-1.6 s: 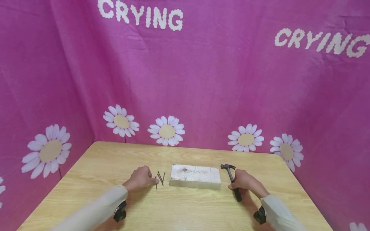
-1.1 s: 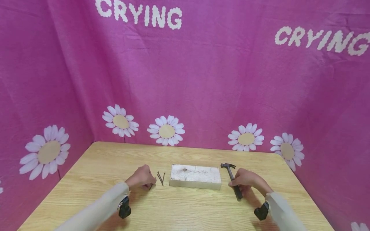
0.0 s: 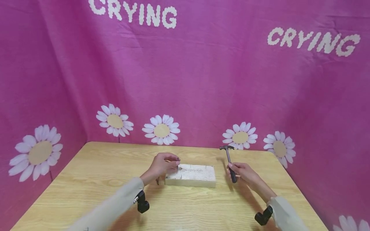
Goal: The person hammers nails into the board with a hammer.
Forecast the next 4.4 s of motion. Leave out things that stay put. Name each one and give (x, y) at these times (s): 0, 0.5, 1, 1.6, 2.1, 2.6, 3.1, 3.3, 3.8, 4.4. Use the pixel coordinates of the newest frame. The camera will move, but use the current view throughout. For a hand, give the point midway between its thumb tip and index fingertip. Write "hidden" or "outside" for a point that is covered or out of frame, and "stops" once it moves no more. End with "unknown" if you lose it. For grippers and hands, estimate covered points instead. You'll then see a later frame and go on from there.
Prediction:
small claw hammer: (230, 162) (220, 155) (213, 155) (206, 157) (202, 157) (200, 154) (197, 159) (203, 147) (195, 156) (205, 145)
right hand: (227, 164) (223, 160) (217, 161) (212, 162) (208, 163) (207, 160) (207, 162) (208, 157) (206, 160) (211, 155)

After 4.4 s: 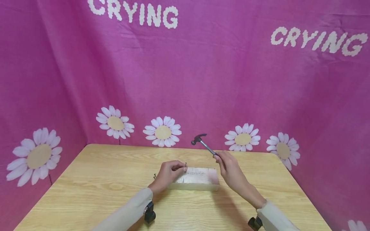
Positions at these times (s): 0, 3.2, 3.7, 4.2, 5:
small claw hammer: (208, 148) (198, 161) (205, 149) (199, 161) (201, 160)

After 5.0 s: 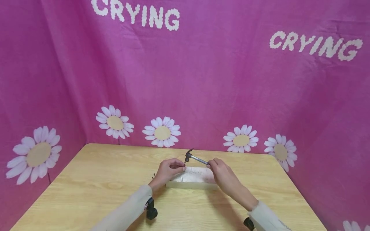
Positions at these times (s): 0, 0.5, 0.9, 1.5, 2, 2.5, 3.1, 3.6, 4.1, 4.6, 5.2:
small claw hammer: (200, 160) (203, 154) (208, 147) (198, 161) (211, 158) (219, 161) (214, 167) (213, 169) (212, 166) stops
left hand: (188, 165) (187, 164) (188, 164) (188, 164) (187, 164) (168, 158) (157, 176) (159, 177) (157, 179) (156, 166) (161, 168)
right hand: (210, 162) (211, 158) (214, 154) (209, 161) (218, 163) (219, 163) (213, 171) (212, 172) (218, 172) stops

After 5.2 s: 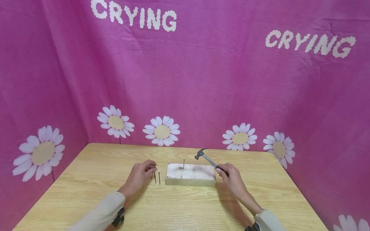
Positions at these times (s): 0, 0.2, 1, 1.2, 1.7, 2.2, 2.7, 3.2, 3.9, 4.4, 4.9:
small claw hammer: (212, 162) (212, 162) (213, 159) (214, 159) (214, 160) (215, 159) (213, 159) (211, 158) (207, 158) (208, 151) (205, 158)
metal nail: (153, 175) (152, 176) (178, 161) (185, 159) (190, 164) stops
left hand: (160, 165) (159, 167) (182, 154) (189, 152) (194, 159) (196, 161) (196, 163) stops
right hand: (217, 167) (217, 166) (218, 163) (220, 163) (220, 164) (220, 163) (219, 163) (218, 162) (216, 160) (216, 156) (215, 156)

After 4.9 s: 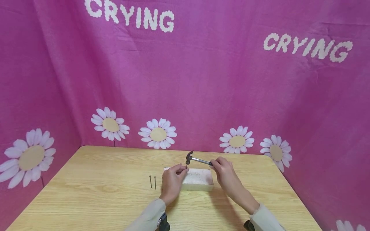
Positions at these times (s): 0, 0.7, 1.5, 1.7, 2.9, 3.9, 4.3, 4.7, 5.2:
small claw hammer: (202, 162) (202, 160) (202, 160) (210, 148) (204, 153) (205, 154) (205, 152) (204, 152) (203, 162)

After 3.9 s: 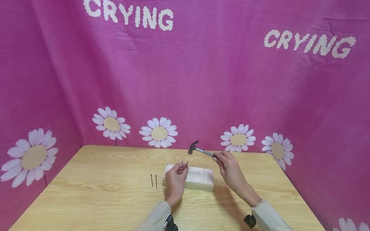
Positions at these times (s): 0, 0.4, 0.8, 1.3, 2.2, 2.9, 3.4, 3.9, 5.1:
small claw hammer: (205, 153) (206, 150) (204, 151) (203, 160) (206, 153) (211, 160) (212, 160) (216, 163) (216, 164)
metal nail: (151, 180) (151, 180) (151, 180) (151, 180) (151, 180) hidden hidden (153, 181) (157, 164)
left hand: (191, 164) (191, 165) (191, 165) (191, 165) (189, 165) (183, 172) (173, 166) (154, 172) (162, 160)
right hand: (213, 156) (212, 158) (212, 158) (213, 160) (215, 156) (219, 163) (220, 164) (221, 169) (214, 169)

